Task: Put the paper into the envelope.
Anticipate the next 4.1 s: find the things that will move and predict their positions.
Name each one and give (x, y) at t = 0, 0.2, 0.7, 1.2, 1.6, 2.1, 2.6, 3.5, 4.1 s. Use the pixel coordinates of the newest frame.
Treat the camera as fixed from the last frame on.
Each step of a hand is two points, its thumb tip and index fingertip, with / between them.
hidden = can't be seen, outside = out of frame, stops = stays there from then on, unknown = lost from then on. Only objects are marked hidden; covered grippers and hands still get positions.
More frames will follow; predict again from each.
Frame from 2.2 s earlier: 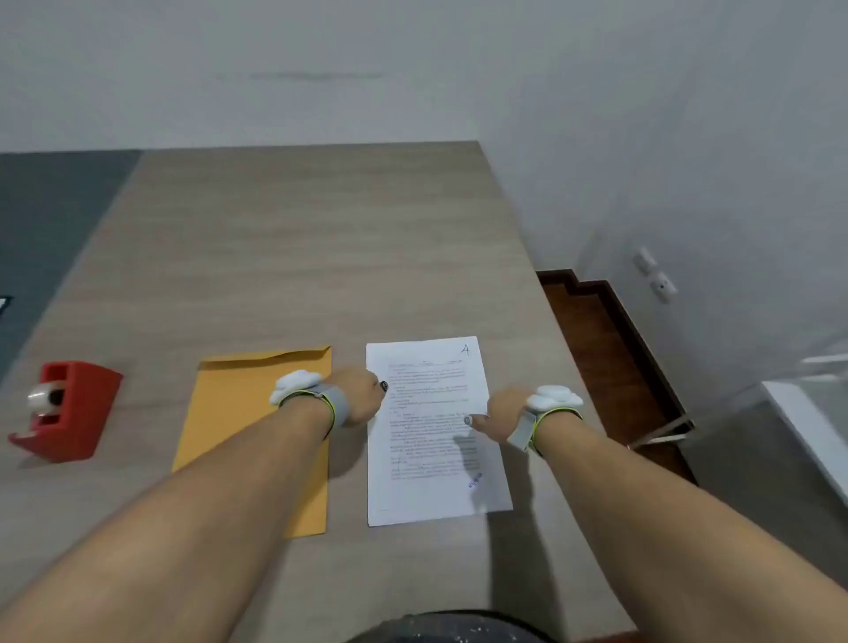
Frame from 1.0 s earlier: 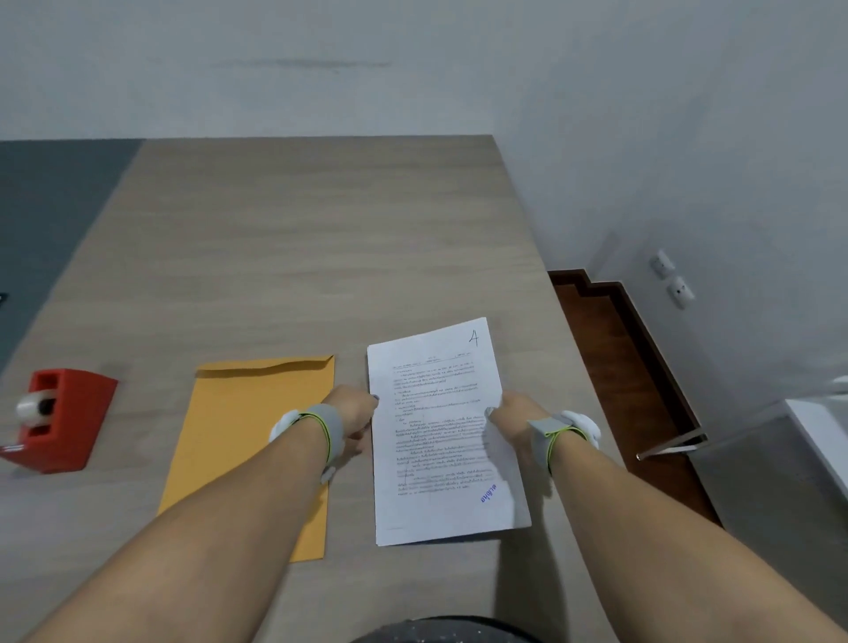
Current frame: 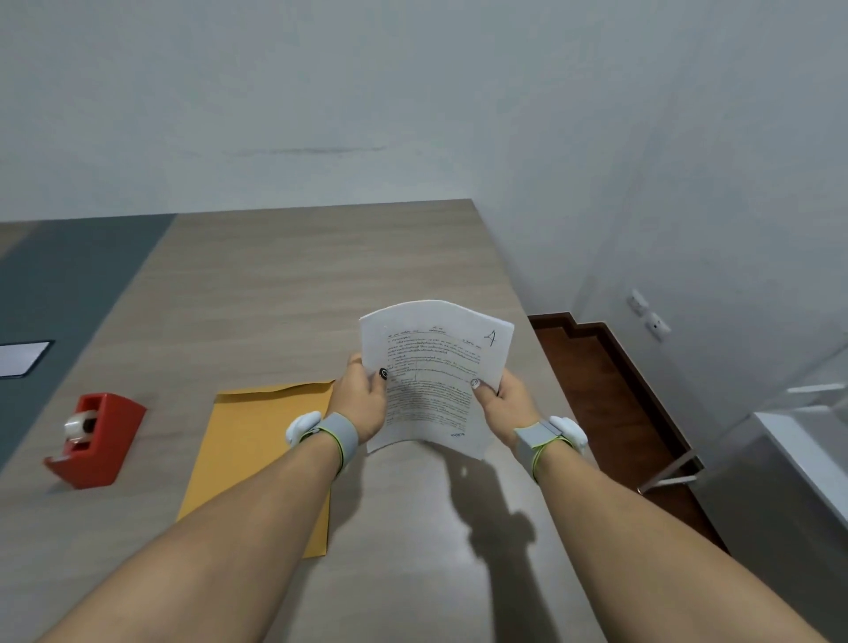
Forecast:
white printed paper sheets: (432, 378) (432, 398) (380, 396) (310, 446) (304, 475) (315, 414) (310, 337) (263, 334) (259, 344)
large yellow envelope: (257, 464) (257, 464) (257, 464) (257, 464) (257, 464) (259, 480) (268, 480) (288, 459) (268, 448)
left hand: (380, 371)/(375, 369) (385, 379)/(380, 375) (327, 371)/(330, 367) (225, 419)/(252, 414) (231, 456)/(240, 417) (228, 465)/(247, 390) (247, 397)/(246, 390) (248, 381)/(247, 383) (217, 361)/(219, 360)
right hand: (474, 381)/(464, 365) (474, 383)/(466, 373) (428, 361)/(426, 360) (351, 409)/(354, 409) (349, 438)/(357, 439) (353, 385)/(366, 387) (348, 315)/(355, 320) (296, 314)/(302, 315) (288, 336)/(295, 345)

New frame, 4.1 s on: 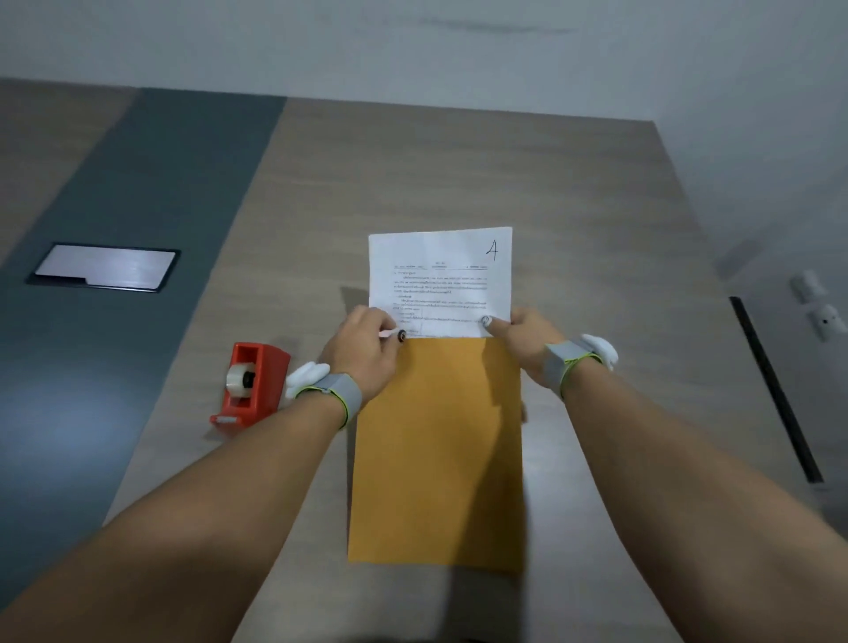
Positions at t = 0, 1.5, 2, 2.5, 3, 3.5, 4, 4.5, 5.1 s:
white printed paper sheets: (440, 318) (463, 304) (466, 307) (464, 302) (469, 323) (466, 308) (459, 278) (421, 297) (424, 302)
large yellow envelope: (437, 440) (442, 443) (436, 436) (445, 428) (455, 419) (446, 424) (464, 381) (453, 371) (450, 365)
left hand: (392, 333)/(391, 330) (378, 290)/(393, 292) (370, 298)/(386, 294) (365, 298)/(389, 283) (391, 291)/(406, 284) (390, 290)/(409, 279) (373, 265)/(389, 253) (372, 265)/(386, 247) (359, 252)/(385, 253)
right hand: (479, 316)/(478, 322) (527, 325)/(535, 329) (530, 323)/(522, 302) (532, 317)/(522, 292) (456, 266)/(468, 258) (493, 240)/(457, 252) (470, 185)/(445, 203) (463, 267)/(455, 286) (480, 281)/(456, 297)

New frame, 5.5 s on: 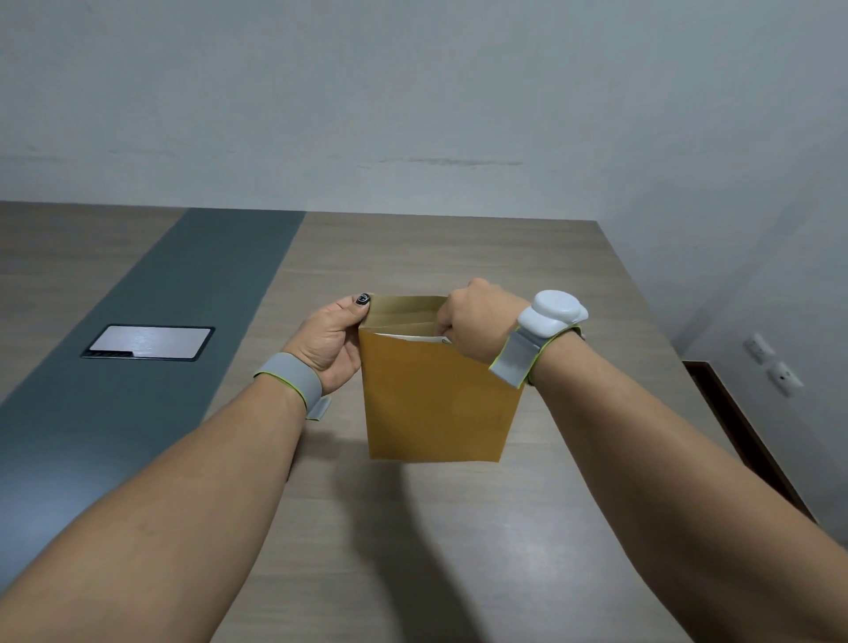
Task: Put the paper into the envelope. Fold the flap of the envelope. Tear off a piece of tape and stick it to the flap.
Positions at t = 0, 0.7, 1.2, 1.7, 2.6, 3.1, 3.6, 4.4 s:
white printed paper sheets: (424, 338) (431, 327) (421, 364) hidden hidden hidden hidden hidden
large yellow envelope: (439, 390) (432, 396) (421, 449) (415, 504) (419, 519) stops
left hand: (370, 303)/(387, 303) (363, 307)/(374, 309) (374, 328)/(379, 346) (387, 403)/(383, 403) (405, 449)/(417, 424) (415, 448)/(430, 436) (406, 465)/(406, 441) (257, 433)/(253, 437)
right hand: (462, 324)/(441, 342) (482, 321)/(464, 299) (470, 355)/(451, 356) (454, 414)/(436, 407) (459, 425)/(453, 421) (454, 426)/(445, 419) (438, 452)/(442, 420) (291, 461)/(302, 396)

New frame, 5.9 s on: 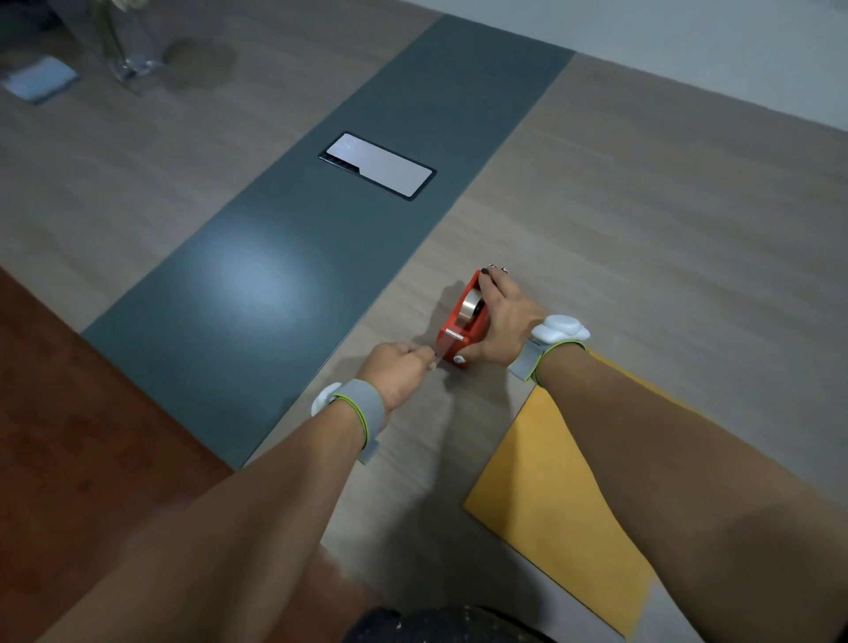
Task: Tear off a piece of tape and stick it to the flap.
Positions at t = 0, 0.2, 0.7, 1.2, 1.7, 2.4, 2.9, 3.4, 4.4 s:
piece of clear tape: (443, 347) (445, 350) (438, 346) (408, 358) (549, 357) (651, 380) (630, 389) (621, 395) (620, 395)
left hand: (435, 357)/(430, 371) (439, 362)/(430, 375) (424, 343)/(402, 353) (388, 294)/(410, 358) (540, 314)/(529, 369) (632, 361)/(616, 368) (613, 371)/(602, 376) (607, 382)/(599, 375) (609, 383)/(598, 366)
right hand: (453, 356)/(486, 270) (452, 357)/(487, 272) (456, 355)/(485, 270) (495, 332)/(494, 280) (572, 349)/(585, 380) (678, 370)/(675, 399) (662, 374)/(654, 400) (639, 402)/(643, 419) (635, 398)/(653, 410)

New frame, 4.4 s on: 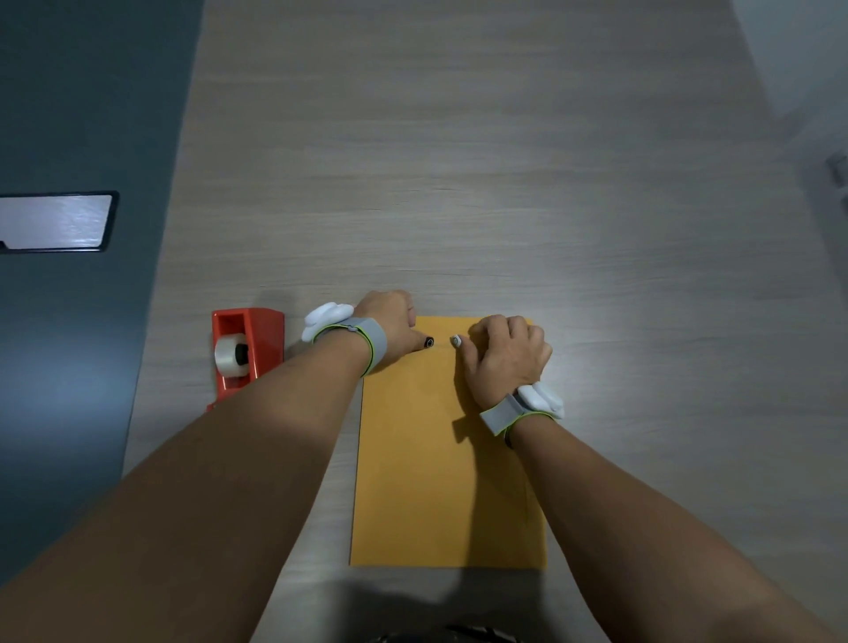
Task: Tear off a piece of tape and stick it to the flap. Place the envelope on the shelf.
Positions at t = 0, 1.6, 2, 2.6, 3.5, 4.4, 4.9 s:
large yellow envelope: (448, 436) (448, 436) (450, 434) (442, 445) outside outside outside
piece of clear tape: (443, 343) (444, 343) (444, 347) (445, 350) outside outside outside
left hand: (428, 337)/(410, 326) (342, 390)/(345, 405) (361, 426)/(360, 433) (348, 452)/(352, 456) outside outside outside
right hand: (458, 336)/(478, 337) (529, 381)/(535, 373) (536, 416)/(540, 423) (531, 450)/(531, 457) outside outside outside

